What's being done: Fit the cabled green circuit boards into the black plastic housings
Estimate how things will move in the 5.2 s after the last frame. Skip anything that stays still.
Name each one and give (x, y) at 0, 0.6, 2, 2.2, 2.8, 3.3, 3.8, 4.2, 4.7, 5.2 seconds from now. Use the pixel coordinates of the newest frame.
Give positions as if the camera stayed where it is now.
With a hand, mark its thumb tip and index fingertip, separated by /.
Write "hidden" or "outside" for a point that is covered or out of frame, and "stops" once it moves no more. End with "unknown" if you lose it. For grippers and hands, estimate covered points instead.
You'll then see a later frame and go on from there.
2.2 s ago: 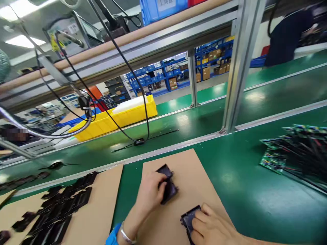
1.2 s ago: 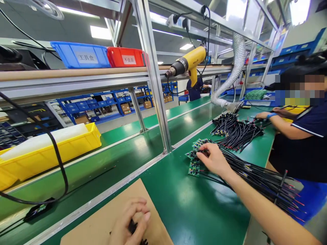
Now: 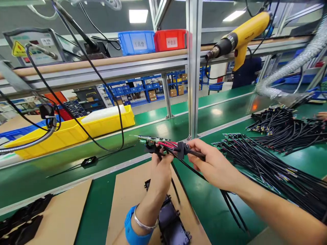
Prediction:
black plastic housing: (150, 185) (150, 185) (150, 185) (150, 185) (150, 185) (150, 185) (150, 185) (155, 184) (154, 190) (156, 194)
green circuit board with black cables: (166, 142) (156, 133) (170, 195) (173, 205) (169, 188) (156, 178) (152, 180) (152, 179) (150, 185) (152, 188)
green circuit board with black cables: (158, 141) (146, 116) (173, 209) (186, 212) (163, 196) stops
green circuit board with black cables: (151, 140) (134, 96) (176, 225) hidden hidden hidden hidden hidden hidden hidden
green circuit board with black cables: (144, 138) (122, 79) hidden hidden hidden hidden hidden hidden hidden hidden
left hand: (174, 151)/(166, 145) (153, 150)/(151, 135) (170, 225)/(170, 219) (179, 224)/(177, 234) (147, 214)/(146, 222) (155, 185)/(156, 182) (152, 179)/(148, 189) (149, 182)/(147, 176) (147, 191)/(150, 179) (144, 195)/(149, 182)
right hand: (188, 155)/(185, 153) (171, 150)/(183, 169) (176, 212)/(173, 203) (179, 218)/(173, 211) (165, 195)/(174, 196) (157, 187)/(166, 184) (159, 174)/(155, 173) (154, 176)/(151, 176) (154, 184)/(151, 184) (158, 185)/(157, 186)

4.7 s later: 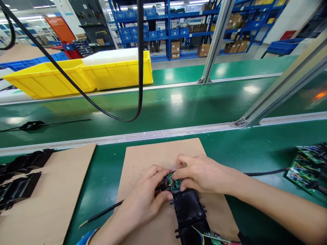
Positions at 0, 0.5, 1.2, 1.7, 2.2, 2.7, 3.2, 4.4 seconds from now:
black plastic housing: (175, 182) (176, 187) (178, 188) (179, 188) (185, 186) (185, 186) (184, 185) (189, 188)
green circuit board with black cables: (174, 182) (178, 186) (190, 188) (189, 196) (198, 194) (191, 190) (187, 190) (195, 193)
left hand: (168, 191)/(174, 173) (164, 196)/(172, 176) (159, 196)/(166, 185) (156, 195)/(165, 193) (167, 204)/(185, 192) (169, 202)/(185, 193) (168, 205)/(187, 193) (168, 206)/(186, 196)
right hand: (182, 184)/(175, 181) (186, 185)/(183, 186) (184, 188)/(183, 186) (173, 188)/(174, 175) (183, 201)/(179, 176) (189, 202)/(181, 177) (200, 178)/(202, 188) (198, 182)/(199, 183)

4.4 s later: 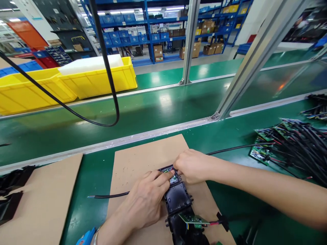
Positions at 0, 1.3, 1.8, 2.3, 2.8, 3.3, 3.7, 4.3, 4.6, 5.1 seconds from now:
black plastic housing: (171, 177) (126, 155) (112, 128) stops
black plastic housing: (177, 197) (177, 197) (177, 197) (177, 197) (177, 198) (176, 200) (173, 195) (168, 193) stops
green circuit board with black cables: (173, 178) (126, 154) (112, 127) stops
green circuit board with black cables: (193, 220) hidden hidden (174, 184) (172, 188) (171, 192) (169, 195) (166, 194) stops
left hand: (158, 197)/(173, 186) (122, 150)/(122, 148) (157, 172)/(156, 166) (172, 189)/(170, 187) (171, 196)/(167, 197) (166, 209)/(168, 188) (164, 209)/(167, 188) (153, 196)/(161, 193) (150, 200)/(160, 190) (153, 196)/(159, 195)

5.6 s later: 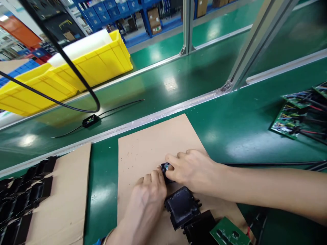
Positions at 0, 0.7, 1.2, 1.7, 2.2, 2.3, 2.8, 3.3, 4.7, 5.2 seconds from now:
black plastic housing: (169, 173) (165, 181) (172, 175) (168, 173) (168, 175) (168, 174) (168, 178) (172, 173) (55, 141) (55, 141)
black plastic housing: (182, 206) (182, 206) (182, 206) (182, 206) (182, 206) (182, 206) (182, 206) (182, 206) (189, 205) (193, 237)
green circuit board with black cables: (168, 169) (164, 182) (171, 177) (165, 174) (166, 175) (165, 173) (169, 180) (173, 173) (55, 139) (55, 139)
green circuit board with black cables: (229, 233) (229, 233) (229, 233) (229, 233) (229, 233) (229, 233) (229, 233) (229, 233) outside (192, 207)
left hand: (154, 179)/(160, 170) (156, 179)/(162, 177) (168, 188)/(181, 179) (171, 186)/(178, 182) (169, 187)/(177, 184) (168, 188)/(176, 186) (167, 187)/(180, 180) (166, 188)/(182, 168) outside/(201, 232) (186, 226)/(193, 215)
right hand: (176, 172)/(177, 174) (172, 185)/(169, 174) (184, 180)/(172, 165) (200, 160)/(200, 168) (202, 165)/(193, 173) (202, 164)/(194, 172) (195, 168)/(190, 169) (190, 169)/(190, 170) outside (207, 220)/(203, 213)

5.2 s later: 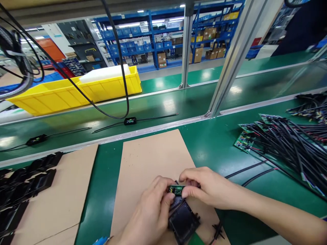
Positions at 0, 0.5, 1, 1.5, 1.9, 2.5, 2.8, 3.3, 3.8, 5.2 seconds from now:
black plastic housing: (175, 203) (170, 201) (166, 199) (167, 196) (167, 195) (169, 194) (169, 193) (169, 194) (170, 193) (167, 183)
green circuit board with black cables: (177, 190) (171, 194) (166, 198) (166, 197) (166, 195) (168, 194) (168, 193) (168, 194) (170, 194) (167, 183)
left hand: (172, 196)/(177, 190) (166, 191)/(164, 194) (167, 209)/(168, 190) (164, 211)/(165, 185) (152, 201)/(159, 199) (150, 200)/(158, 198) (152, 197)/(159, 199) (150, 202)/(155, 192) (151, 196)/(159, 200) (164, 203)/(173, 195)
right hand: (185, 192)/(183, 190) (173, 198)/(163, 190) (175, 199)/(173, 194) (173, 197)/(174, 196) (173, 197)/(172, 195) (171, 198)/(171, 192) (171, 196)/(171, 192) (171, 197)/(171, 193) (162, 199)/(161, 188) (191, 180)/(188, 184)

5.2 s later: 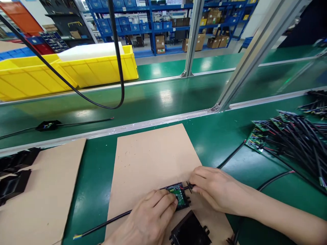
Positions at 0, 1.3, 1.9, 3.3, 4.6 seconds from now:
black plastic housing: (177, 197) (177, 196) (186, 205) (139, 114) (139, 114)
black plastic housing: (191, 232) (191, 232) (191, 232) (191, 232) (187, 222)
green circuit board with black cables: (177, 197) (177, 192) (189, 204) (139, 113) (139, 113)
green circuit board with black cables: outside outside outside (200, 242) (183, 219)
left hand: (169, 215)/(179, 204) (173, 224)/(183, 196) (175, 216)/(184, 192) outside/(198, 213) (179, 244)/(178, 206)
right hand: (201, 187)/(198, 190) (191, 195)/(190, 196) (191, 192)/(188, 192) (221, 229)/outside (196, 218)/(191, 219)

